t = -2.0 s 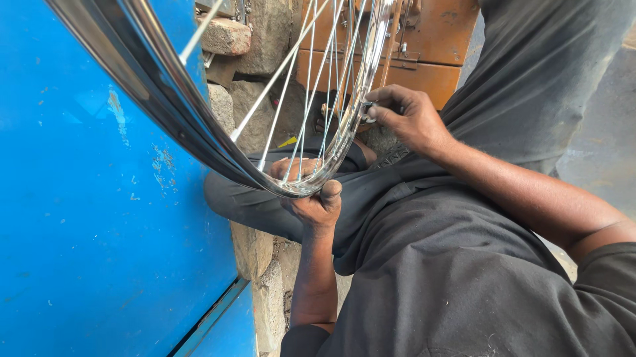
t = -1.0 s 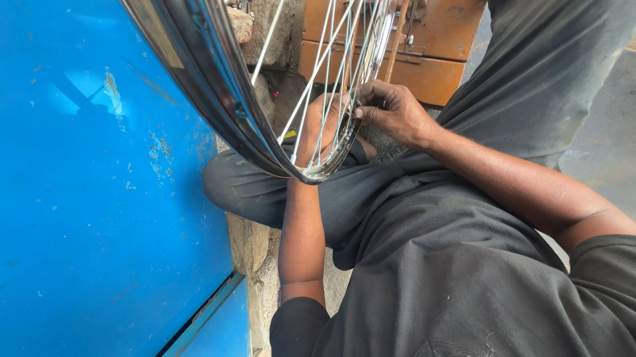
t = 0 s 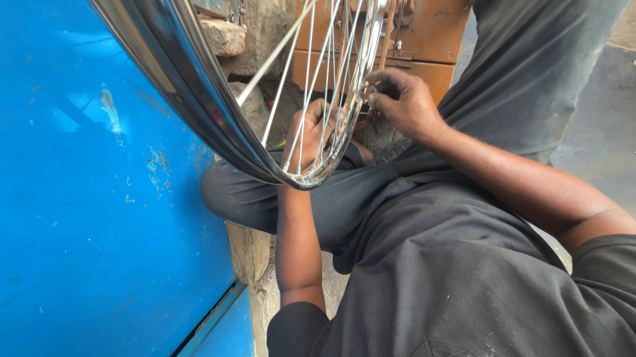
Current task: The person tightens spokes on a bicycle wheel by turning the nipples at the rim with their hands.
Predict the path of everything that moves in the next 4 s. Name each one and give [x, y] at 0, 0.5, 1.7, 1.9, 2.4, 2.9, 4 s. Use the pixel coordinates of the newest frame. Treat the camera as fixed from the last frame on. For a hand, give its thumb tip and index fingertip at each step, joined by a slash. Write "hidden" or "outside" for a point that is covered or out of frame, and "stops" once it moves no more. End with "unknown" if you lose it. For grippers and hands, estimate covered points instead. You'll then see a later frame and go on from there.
chrome spoked bicycle wheel: [268, 85] [282, 89] [273, 87] [275, 87] [279, 89] stops
small metal spoke wrench: [368, 93] [352, 97] [370, 76] [361, 89] [357, 96] [371, 67] [361, 100]
left hand: [340, 109]/[341, 121] [346, 93]/[344, 88] [355, 104]/[348, 92] [350, 110]/[343, 109] [355, 104]/[339, 88] [354, 99]/[342, 88] [352, 97]/[350, 80]
right hand: [370, 97]/[367, 80] [355, 99]/[360, 89] [374, 82]/[374, 72] [364, 92]/[363, 79] [352, 101]/[351, 90] [369, 73]/[373, 65] [359, 106]/[367, 91]

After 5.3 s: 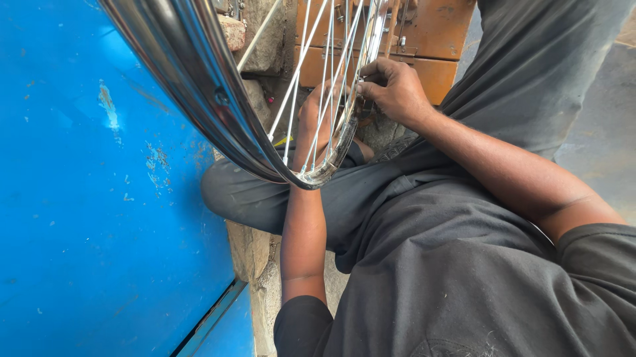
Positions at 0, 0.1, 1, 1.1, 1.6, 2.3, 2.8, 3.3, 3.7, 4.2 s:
chrome spoked bicycle wheel: [272, 86] [276, 85] [278, 80] [271, 81] [274, 86] [273, 85] [278, 86] [276, 81] [268, 85] [252, 80]
small metal spoke wrench: [359, 82] [358, 84] [376, 55] [373, 64] [357, 87] [360, 88] [358, 88] [359, 89] [372, 69] [392, 72]
left hand: [343, 86]/[348, 82] [344, 89]/[341, 80] [339, 90]/[336, 74] [350, 101]/[345, 80] [347, 87]/[342, 74] [360, 96]/[342, 79] [345, 84]/[339, 74] [340, 84]/[336, 77] [305, 73]/[309, 57] [224, 112]/[264, 47]
right hand: [360, 86]/[364, 76] [357, 88]/[363, 77] [374, 63]/[380, 53] [373, 71]/[377, 63] [353, 93]/[358, 79] [352, 90]/[349, 85] [354, 92]/[365, 84] [359, 98]/[350, 84] [371, 74]/[374, 67] [393, 64]/[393, 60]

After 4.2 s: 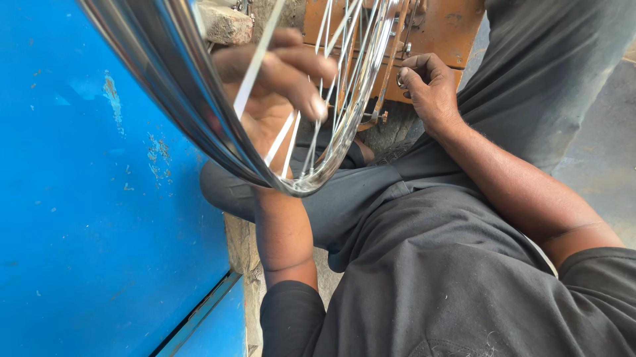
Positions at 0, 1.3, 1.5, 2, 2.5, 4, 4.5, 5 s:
chrome spoked bicycle wheel: [270, 89] [244, 96] [244, 97] [242, 95] [252, 84] [273, 84] [278, 86] [289, 90]
small metal spoke wrench: [401, 79] [396, 80] [395, 81] [398, 81] [402, 80] [369, 98] [382, 77] [357, 116]
left hand: [240, 120]/[285, 56] [319, 101]/[318, 100] [322, 102]/[320, 106] [343, 148]/[320, 126] [362, 151]/[339, 136] [364, 102]/[353, 78] [348, 94]/[342, 83] [353, 102]/[354, 112]
right hand: [404, 71]/[404, 67] [401, 70]/[398, 68] [400, 71]/[396, 68] [402, 72]/[399, 69] [407, 70]/[404, 68] [359, 101]/[364, 92] [377, 85]/[385, 75] [358, 116]/[355, 114]

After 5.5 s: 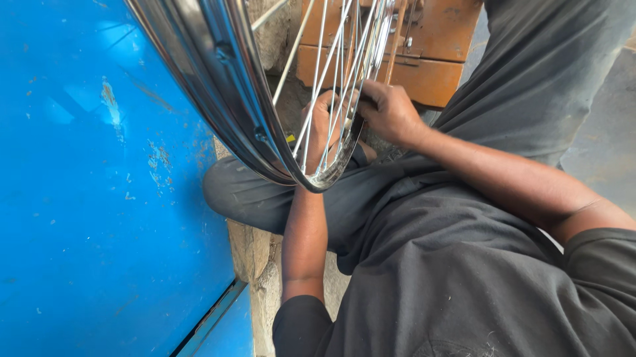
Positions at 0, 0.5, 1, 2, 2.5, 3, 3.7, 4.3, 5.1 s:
small metal spoke wrench: [359, 100] [359, 102] [364, 86] [359, 100] [376, 74] [362, 92] [365, 88] [363, 92] [375, 69]
left hand: [354, 95]/[347, 114] [356, 102]/[345, 91] [356, 98]/[342, 82] [361, 101]/[353, 82] [338, 99]/[343, 89] [348, 100]/[345, 87] [354, 103]/[345, 88] [350, 97]/[345, 86] [345, 89]/[344, 84]
right hand: [359, 106]/[355, 95] [361, 106]/[362, 97] [369, 94]/[372, 82] [358, 101]/[366, 93] [375, 81]/[376, 69] [358, 99]/[367, 87] [365, 95]/[367, 79] [358, 99]/[366, 86] [373, 76]/[375, 69]

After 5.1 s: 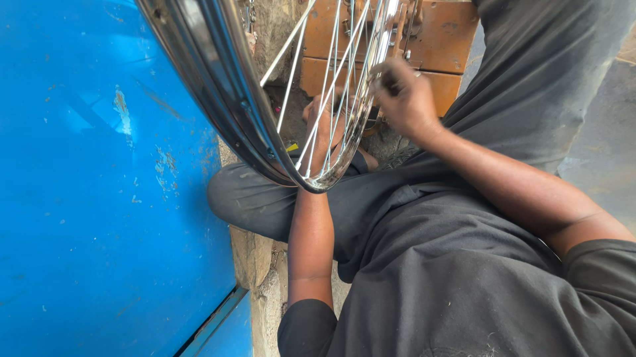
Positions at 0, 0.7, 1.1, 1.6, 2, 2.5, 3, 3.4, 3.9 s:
chrome spoked bicycle wheel: [284, 88] [284, 94] [283, 95] [274, 88] [280, 91] [285, 96] [284, 87] [284, 61] [284, 64]
small metal spoke wrench: [376, 78] [364, 106] [365, 106] [363, 99] [380, 90] [370, 98] stops
left hand: [346, 98]/[345, 93] [361, 104]/[351, 90] [356, 106]/[344, 86] [359, 102]/[341, 95] [354, 109]/[342, 94] [354, 99]/[347, 88] [352, 110]/[348, 91] [356, 104]/[353, 88] [368, 108]/[350, 106]
right hand: [374, 86]/[376, 78] [363, 112]/[359, 103] [367, 112]/[366, 102] [362, 103]/[358, 96] [379, 96]/[380, 79] [364, 104]/[375, 91] [363, 109]/[374, 92] [365, 107]/[370, 100] [369, 103]/[364, 95]

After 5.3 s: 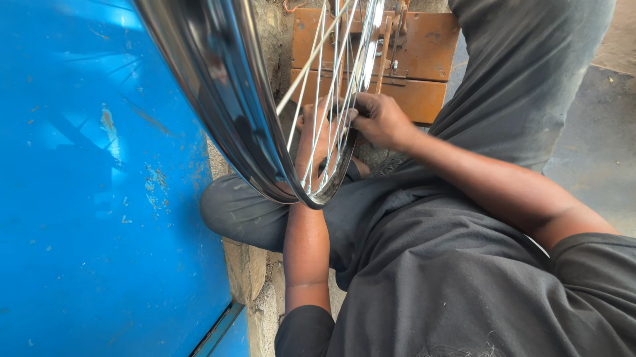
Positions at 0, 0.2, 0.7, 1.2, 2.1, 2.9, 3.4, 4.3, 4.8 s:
chrome spoked bicycle wheel: [279, 95] [280, 94] [279, 94] [278, 94] [280, 93] [269, 93] [266, 96] [271, 94] [277, 95]
small metal spoke wrench: [353, 115] [353, 114] [349, 110] [350, 114] [353, 110] [350, 104] [364, 88] [350, 109] [351, 109]
left hand: [353, 117]/[339, 105] [354, 119]/[339, 109] [339, 106]/[337, 102] [341, 117]/[331, 98] [336, 106]/[333, 99] [333, 106]/[333, 97] [334, 112]/[329, 92] [351, 111]/[335, 102] [336, 103]/[330, 97]
right hand: [346, 112]/[342, 104] [346, 118]/[343, 109] [347, 115]/[356, 104] [348, 120]/[339, 104] [349, 118]/[351, 105] [346, 114]/[339, 97] [364, 93]/[364, 83] [344, 115]/[337, 106] [344, 115]/[352, 101]

